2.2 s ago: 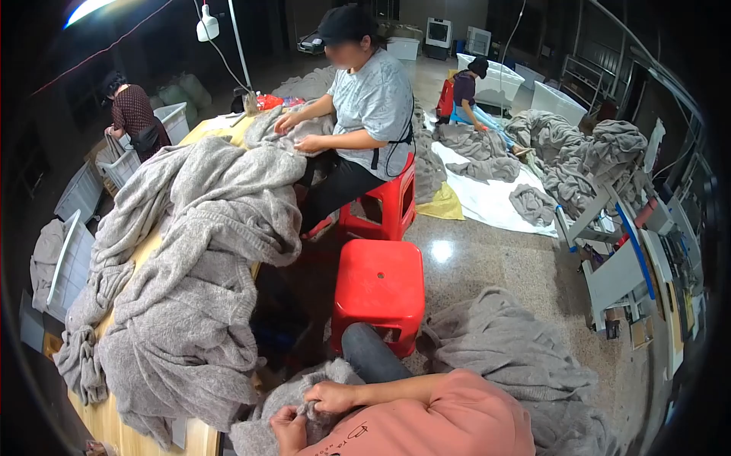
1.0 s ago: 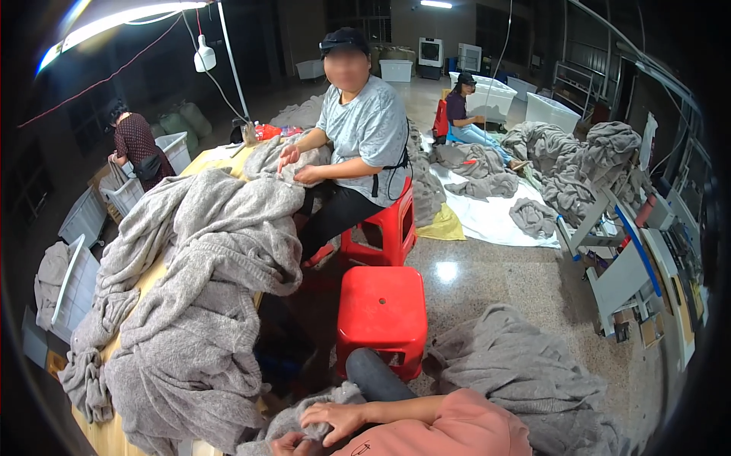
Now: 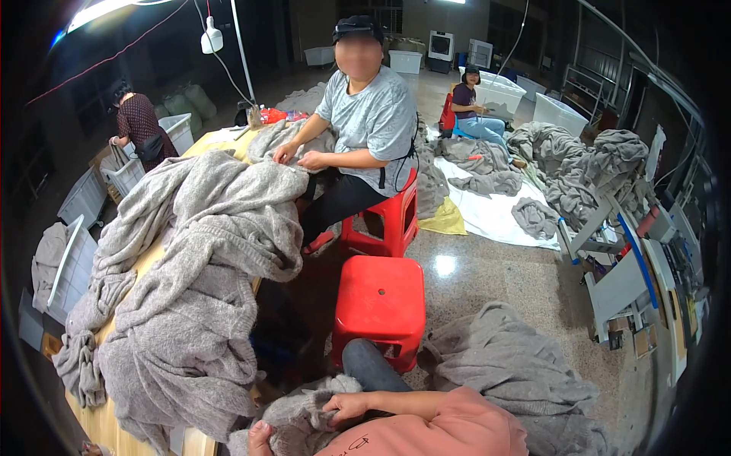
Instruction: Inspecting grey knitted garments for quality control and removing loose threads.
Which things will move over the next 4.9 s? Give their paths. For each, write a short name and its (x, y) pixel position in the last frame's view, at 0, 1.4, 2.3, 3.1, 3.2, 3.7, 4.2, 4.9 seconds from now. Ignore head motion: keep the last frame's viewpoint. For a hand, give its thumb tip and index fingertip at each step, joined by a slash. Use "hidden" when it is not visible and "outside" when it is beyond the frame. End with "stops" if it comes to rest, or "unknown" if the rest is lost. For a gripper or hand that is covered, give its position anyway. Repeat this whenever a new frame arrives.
grey knitted cardigan: (295, 415) (288, 413) (288, 410) (279, 425) (279, 432) (277, 434) stops
left hand: (272, 426)/(272, 421) (299, 421)/(300, 422) (303, 428)/(298, 428) (297, 424)/(297, 424) (298, 427)/(296, 426) (305, 429)/(302, 424) (311, 433)/(307, 432) (318, 434)/(316, 435)
right hand: (332, 424)/(329, 421) (311, 428)/(308, 425) (309, 426)/(307, 421) (309, 418)/(311, 418) (310, 419)/(309, 419) (318, 424)/(310, 420) (314, 431)/(310, 426) (311, 425)/(311, 424)

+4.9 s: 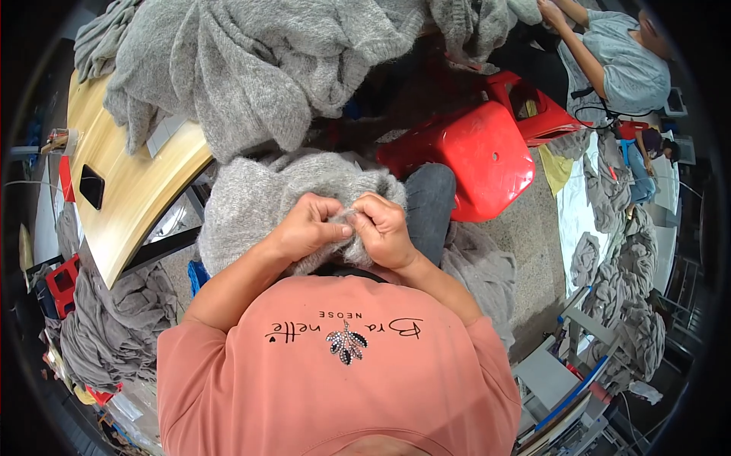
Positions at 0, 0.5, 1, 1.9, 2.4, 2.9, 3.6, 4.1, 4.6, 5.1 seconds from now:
left hand: (351, 234)/(347, 233) (320, 188)/(320, 191) (347, 210)/(345, 213) (340, 212)/(341, 206) (332, 211)/(335, 208) (335, 213)/(338, 213) (309, 219)/(307, 217) (316, 229)/(311, 227) (315, 223)/(313, 223) (303, 223)/(298, 223)
right hand: (352, 217)/(354, 216) (401, 217)/(394, 207) (358, 234)/(354, 224) (358, 215)/(350, 208) (351, 222)/(349, 213) (355, 227)/(345, 223) (382, 210)/(381, 194) (334, 219)/(333, 218) (326, 214)/(329, 216) (389, 222)/(381, 217)

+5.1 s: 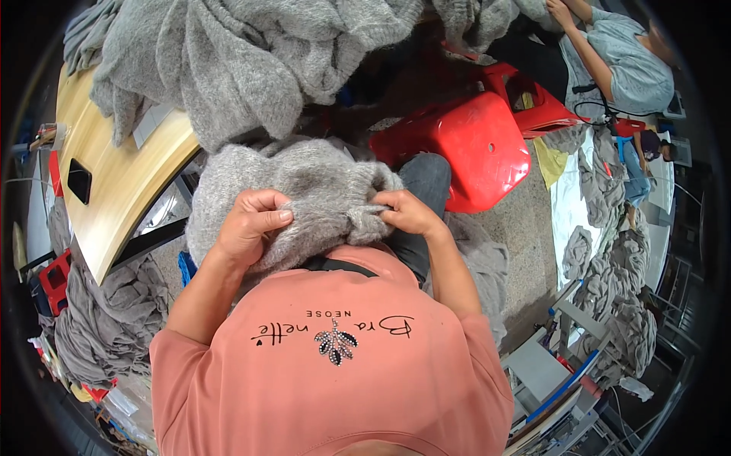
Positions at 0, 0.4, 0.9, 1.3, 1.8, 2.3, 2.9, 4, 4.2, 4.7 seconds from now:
grey knitted cardigan: (294, 198) (299, 196) (291, 189) (287, 193) (315, 185) (320, 175) stops
left hand: (291, 217)/(287, 217) (276, 161)/(271, 162) (338, 203)/(336, 196) (346, 221)/(346, 219) (310, 205)/(311, 207) (311, 199)/(313, 199) (301, 201)/(309, 195) (299, 211)/(308, 190) (305, 211)/(315, 202) (295, 216)/(303, 218)
right hand: (380, 214)/(372, 208) (447, 188)/(453, 182) (342, 249)/(337, 244) (355, 234)/(352, 231) (337, 229)/(335, 223) (328, 220)/(330, 216) (323, 207)/(330, 203) (321, 215)/(324, 209) (322, 220)/(321, 208) (315, 227)/(316, 214)

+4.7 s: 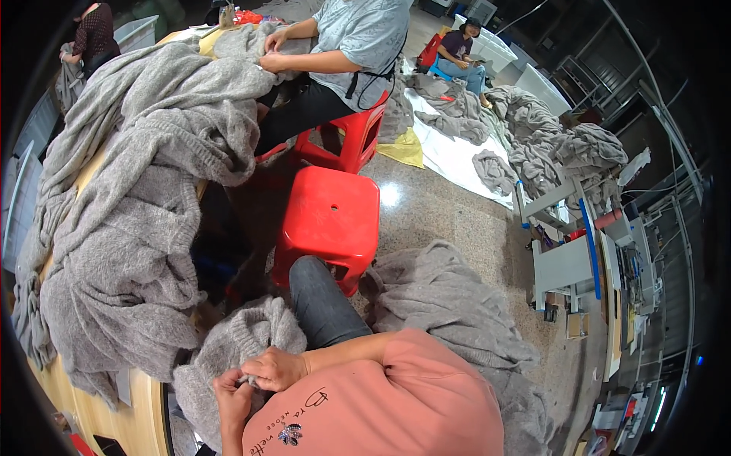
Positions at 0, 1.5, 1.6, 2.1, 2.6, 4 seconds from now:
grey knitted cardigan: (234, 351) (233, 348) (231, 348) (232, 359) (237, 373) (218, 386)
left hand: (246, 382)/(251, 379) (245, 375)/(243, 380) (251, 376)/(248, 382) (250, 377)/(247, 387) (209, 357)/(213, 359) (248, 368)/(249, 367)
right hand: (259, 380)/(251, 373) (244, 374)/(248, 370) (244, 374)/(247, 370) (249, 373)/(252, 371) (299, 343)/(288, 328) (263, 371)/(251, 370)

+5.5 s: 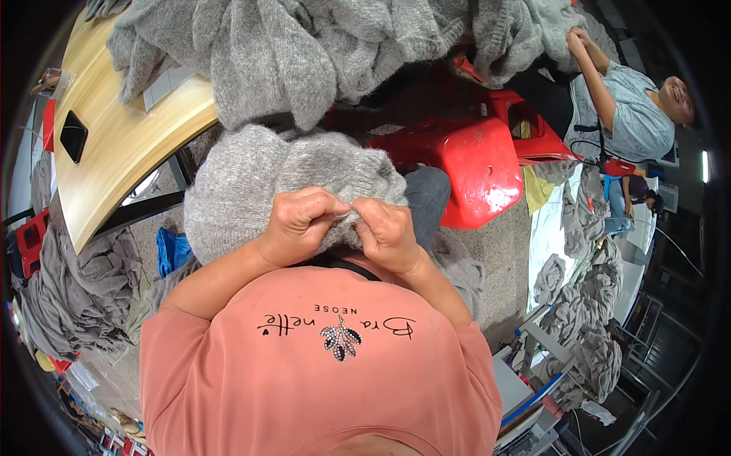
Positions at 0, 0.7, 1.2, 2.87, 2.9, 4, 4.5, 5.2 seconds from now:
grey knitted cardigan: (291, 186) (289, 189) (291, 192) (304, 187) (303, 187) (315, 196) (362, 198) (345, 170)
left hand: (336, 213)/(345, 210) (324, 207)/(331, 207) (321, 208)/(330, 204) (317, 213)/(318, 206) (312, 213)/(311, 205) (305, 206)/(309, 204) (282, 174)/(287, 167) (360, 205)/(358, 205)
right hand: (357, 218)/(361, 216) (349, 216)/(349, 213) (346, 217)/(349, 218) (362, 214)/(364, 206) (365, 212)/(368, 206) (369, 197)/(370, 183) (481, 268)/(483, 263) (361, 247)/(356, 237)

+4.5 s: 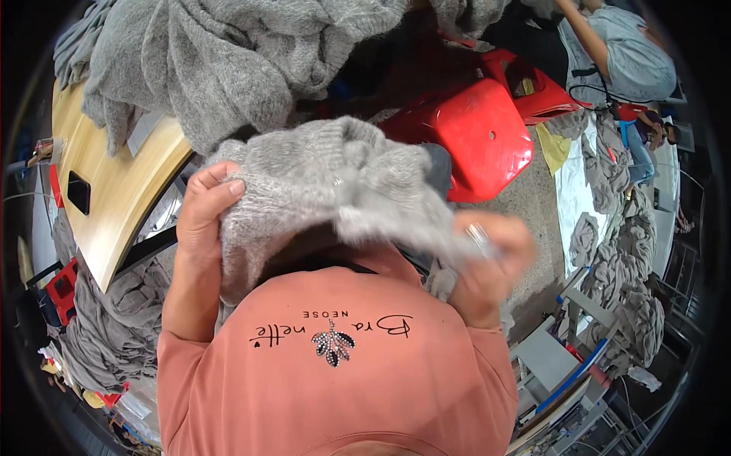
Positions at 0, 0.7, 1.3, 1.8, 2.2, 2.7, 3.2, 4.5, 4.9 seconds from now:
grey knitted cardigan: (314, 192) (310, 165) (328, 162) (328, 166) (321, 170) (315, 160) (312, 160) (283, 189) (287, 184)
left hand: (240, 185)/(247, 178) (338, 197)/(335, 198) (314, 206)/(323, 200) (298, 202)/(309, 200) (300, 200)/(306, 201) (300, 191)/(303, 183) (300, 192)/(306, 187) (305, 210)/(314, 208) (298, 205)/(304, 202)
right hand: (470, 244)/(474, 238) (341, 240)/(331, 232) (323, 215)/(326, 211) (321, 217)/(321, 211) (319, 228)/(310, 218) (318, 197)/(319, 194) (321, 194)/(322, 188) (333, 218)/(340, 223) (323, 204)/(328, 209)

